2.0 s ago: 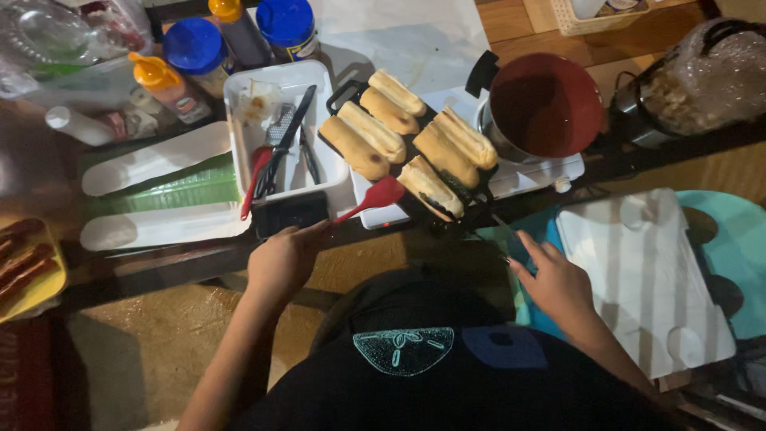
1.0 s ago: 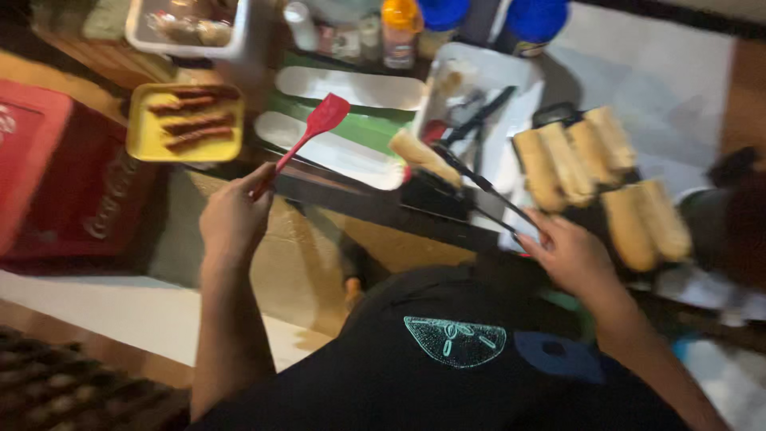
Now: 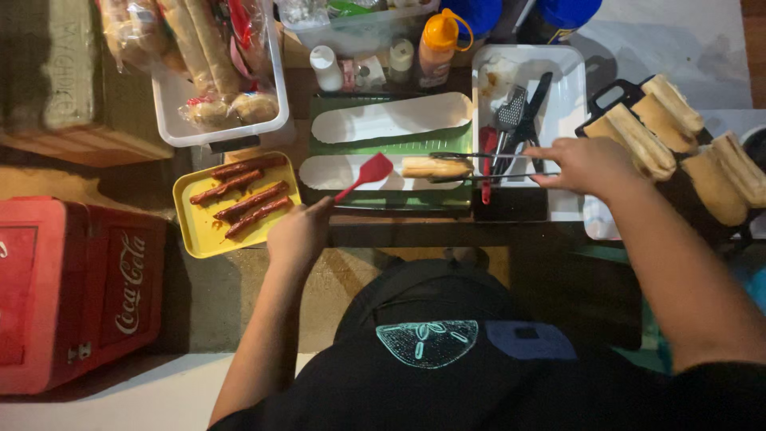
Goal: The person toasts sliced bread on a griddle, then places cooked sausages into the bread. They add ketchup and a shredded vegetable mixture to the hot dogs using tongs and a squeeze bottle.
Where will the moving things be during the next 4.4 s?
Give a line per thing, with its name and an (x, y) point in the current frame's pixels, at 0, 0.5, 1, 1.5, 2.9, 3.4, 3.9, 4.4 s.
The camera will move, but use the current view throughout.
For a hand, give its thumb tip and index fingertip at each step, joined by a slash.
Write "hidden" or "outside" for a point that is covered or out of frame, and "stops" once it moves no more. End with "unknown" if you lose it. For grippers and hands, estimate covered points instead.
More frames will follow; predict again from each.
red silicone spatula: (359, 181) (383, 188) (384, 176) (387, 186) (511, 160) (624, 184) (691, 205) (704, 214)
metal tongs with black tips: (485, 166) (481, 165) (486, 160) (487, 146) outside outside outside outside
split hot dog bun: (726, 177) (726, 177) (726, 177) (726, 177) (726, 177) (738, 169) (756, 185) (758, 193)
left hand: (325, 214)/(330, 202) (339, 224)/(347, 207) (343, 215)/(353, 195) (338, 227)/(350, 207) (450, 210)/(459, 187) (554, 241)/(568, 215) (621, 241)/(637, 222) (646, 247)/(652, 228)
right hand: (536, 182)/(527, 153) (527, 181)/(517, 150) (531, 173)/(522, 151) (530, 164)/(525, 142) outside outside outside outside

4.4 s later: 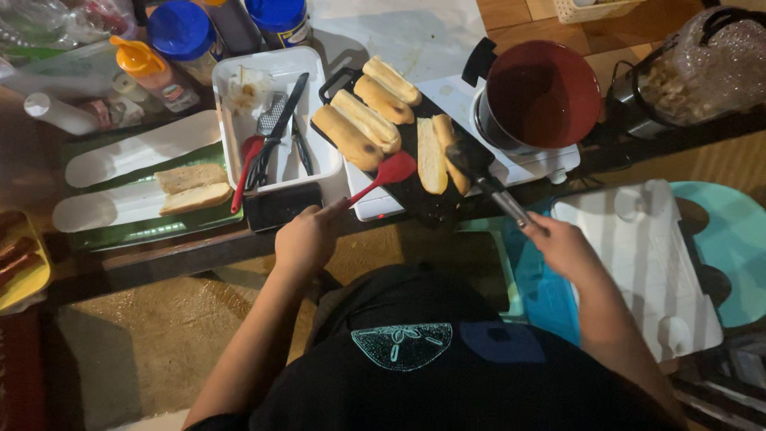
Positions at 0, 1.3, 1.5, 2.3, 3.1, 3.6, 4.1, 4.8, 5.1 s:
red silicone spatula: (379, 181) (391, 186) (391, 184) (398, 192) (393, 192) (340, 201) outside outside outside
metal tongs with black tips: (493, 190) (495, 183) (505, 185) (481, 192) (465, 202) (458, 191) (251, 202) (80, 244) (75, 221)
split hot dog bun: (440, 153) (439, 151) (439, 151) (439, 151) (428, 152) (411, 145) (178, 162) (54, 180) (75, 167)
left hand: (337, 220)/(345, 202) (348, 224)/(359, 205) (345, 220)/(357, 202) (349, 227)/(366, 204) (338, 227)/(360, 206) (282, 241)/(302, 217) outside outside outside
right hand: (524, 228)/(524, 215) (517, 229)/(522, 198) (524, 233)/(526, 205) (506, 238)/(505, 211) (475, 244)/(496, 207) (481, 230)/(486, 198) (297, 254)/(297, 242) (72, 277)/(72, 282) (63, 237)/(62, 244)

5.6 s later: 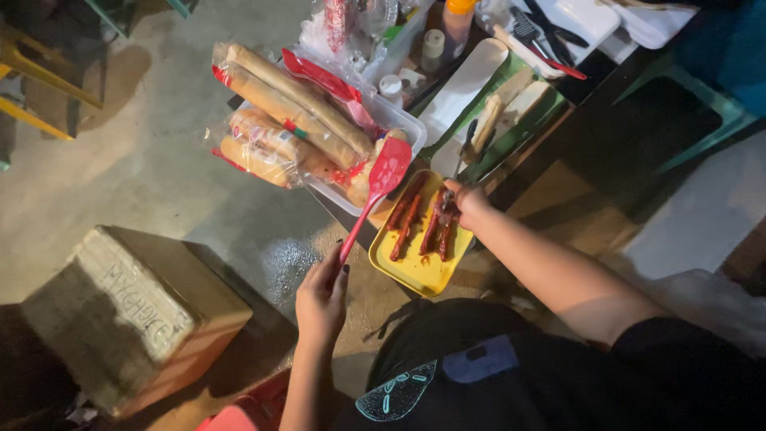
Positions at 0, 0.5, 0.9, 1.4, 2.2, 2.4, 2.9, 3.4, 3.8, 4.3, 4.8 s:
red silicone spatula: (373, 198) (369, 204) (374, 200) (411, 198) (480, 203) (514, 158) (623, 76) (708, 34) (740, 16) (707, 23) (580, 86)
metal tongs with black tips: (458, 170) (459, 165) (466, 162) (501, 170) (761, 46) outside outside outside outside outside outside
split hot dog bun: (485, 126) (485, 138) (493, 134) (499, 170) stops
split hot dog bun with scorch mark: (687, 16) (687, 16) (687, 16) (687, 16) (687, 16) (725, 2) (736, 16) outside outside outside outside
left hand: (343, 270)/(338, 244) (341, 274)/(335, 248) (342, 275)/(337, 247) (378, 270)/(373, 243) (470, 268)/(461, 245) (503, 233)/(493, 209) (613, 155)/(602, 127) (693, 105)/(681, 83) (712, 89)/(707, 66) (688, 96)/(678, 74) (595, 167)/(574, 147)
right hand: (441, 170)/(439, 178) (437, 156)/(430, 169) (447, 161)/(445, 166) (504, 192)/(497, 192) outside outside outside outside outside outside outside

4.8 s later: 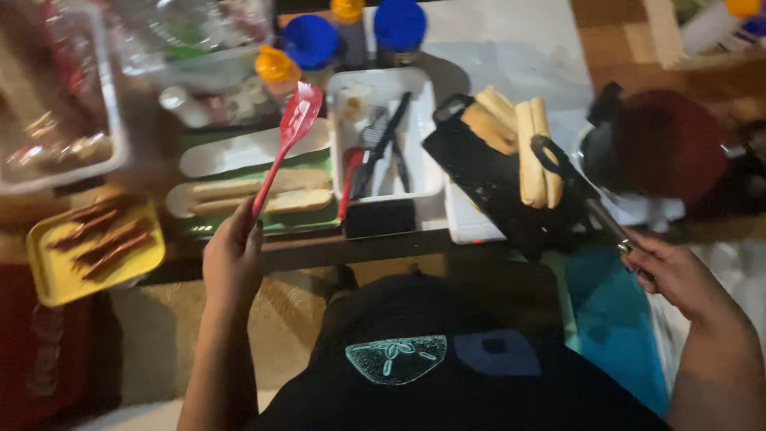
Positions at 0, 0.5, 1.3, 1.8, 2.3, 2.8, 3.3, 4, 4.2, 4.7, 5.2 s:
red silicone spatula: (285, 146) (241, 175) (291, 160) (313, 155) (209, 165) (183, 174) (281, 145) (242, 167) (227, 171) (131, 157) (163, 140)
metal tongs with black tips: (589, 201) (368, 135) (587, 178) (603, 188) (335, 158) (376, 151) (551, 152) (557, 140) (538, 168) (301, 158) (292, 155)
split hot dog bun with scorch mark: (537, 153) (316, 139) (300, 136) stops
browned bun half: (488, 128) (506, 133) (536, 141) (549, 119) (252, 141) (222, 158) stops
pale bun half: (499, 108) (499, 108) (499, 108) (499, 108) (499, 108) (499, 108) (495, 109) (521, 100) (500, 80) (234, 140) (241, 153)
left hand: (256, 224)/(248, 197) (212, 240)/(207, 224) (265, 215)/(263, 192) (282, 215)/(280, 196) (199, 232)/(189, 206) (171, 250)/(160, 224) (252, 214)/(249, 186) (224, 244)/(213, 217) (211, 247)/(201, 222) (114, 236)/(104, 208) (123, 216)/(133, 198)
right hand: (629, 252)/(619, 230) (412, 143)/(403, 123) (602, 221)/(613, 191) (631, 226)/(613, 217) (383, 189)/(379, 163) (405, 183)/(404, 148) (570, 191)/(579, 168) (574, 176)/(580, 162) (560, 186)/(529, 186) (340, 179)/(336, 156) (312, 190)/(326, 178)

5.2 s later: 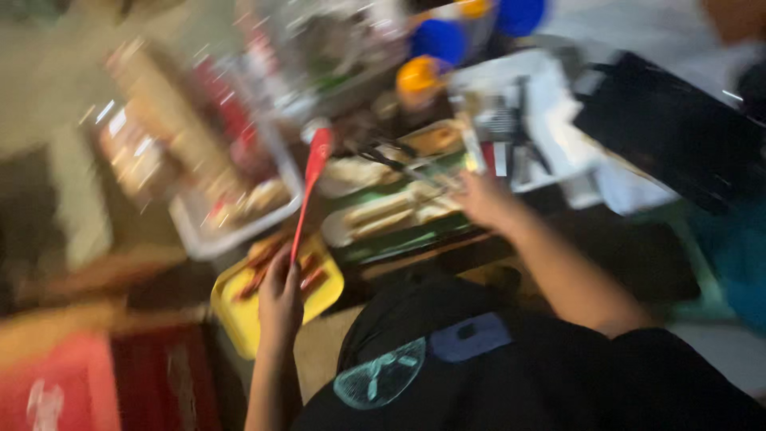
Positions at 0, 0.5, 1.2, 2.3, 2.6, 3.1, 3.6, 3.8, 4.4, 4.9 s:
red silicone spatula: (310, 186) (466, 123) (528, 138) (524, 185) (487, 241) (478, 185) (351, 211) (355, 208) (399, 195) (414, 185)
metal tongs with black tips: (419, 169) (477, 132) (516, 135) (513, 155) (464, 190) (502, 154) (514, 150) (494, 152) (495, 141) (493, 125)
split hot dog bun with scorch mark: (431, 140) (431, 140) (431, 140) (431, 140) (431, 140) (431, 140) (431, 140) (431, 140) (449, 159) (444, 154)
left hand: (295, 267)/(295, 248) (474, 244)/(464, 207) (566, 244)/(542, 205) (577, 244)/(549, 221) (536, 272)/(506, 249) (521, 253)/(495, 232) (350, 280)/(346, 275) (345, 271)/(341, 263) (373, 247)/(370, 230) (384, 229)/(392, 203)
right hand: (451, 197)/(455, 183) (490, 217)/(485, 185) outside/(755, 205) (727, 212)/(742, 201) (662, 267)/(650, 262) (502, 232)/(486, 221) (538, 179)/(540, 156) (541, 178)/(540, 148) (548, 144)/(539, 127) (542, 124)/(531, 106)

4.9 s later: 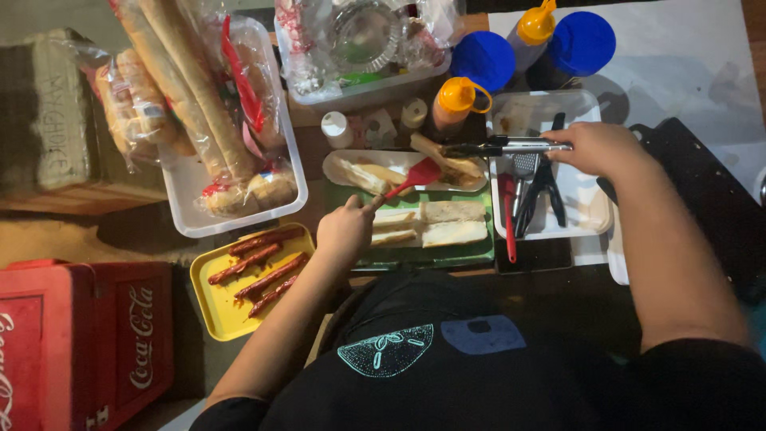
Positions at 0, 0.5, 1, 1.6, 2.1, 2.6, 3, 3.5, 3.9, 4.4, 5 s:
red silicone spatula: (406, 184) (409, 194) (404, 202) (409, 203) (412, 206) (408, 209) (393, 211) (327, 210) (330, 194) (336, 197) (332, 203)
metal tongs with black tips: (503, 146) (501, 145) (499, 147) (506, 158) (505, 169) (511, 157) (511, 160) (421, 173) (446, 167) (445, 170) (446, 175)
split hot dog bun with scorch mark: (446, 162) (445, 156) (446, 162) (445, 173) (450, 176) (451, 173) (443, 178) stops
pale bun half: (357, 175) (357, 175) (357, 175) (357, 175) (357, 175) (357, 175) (357, 175) (357, 175) (357, 175) (357, 175) (378, 182)
left hand: (364, 219)/(380, 196) (367, 224)/(380, 208) (363, 229)/(379, 213) (366, 238)/(379, 219) (368, 242)/(379, 220) (362, 249)/(377, 224) (344, 260)/(361, 228) (303, 264)/(306, 229) (306, 246)/(313, 216) (307, 260)/(314, 228) (308, 265)/(309, 231)
right hand: (550, 159)/(546, 138) (551, 157)/(542, 133) (549, 156)/(539, 134) (553, 164)/(545, 145) (554, 181)/(544, 157) (560, 169)/(552, 146) (558, 176)/(552, 150) (457, 187)/(454, 162) (483, 174)/(473, 149) (486, 178)/(478, 155) (487, 188)/(474, 166)

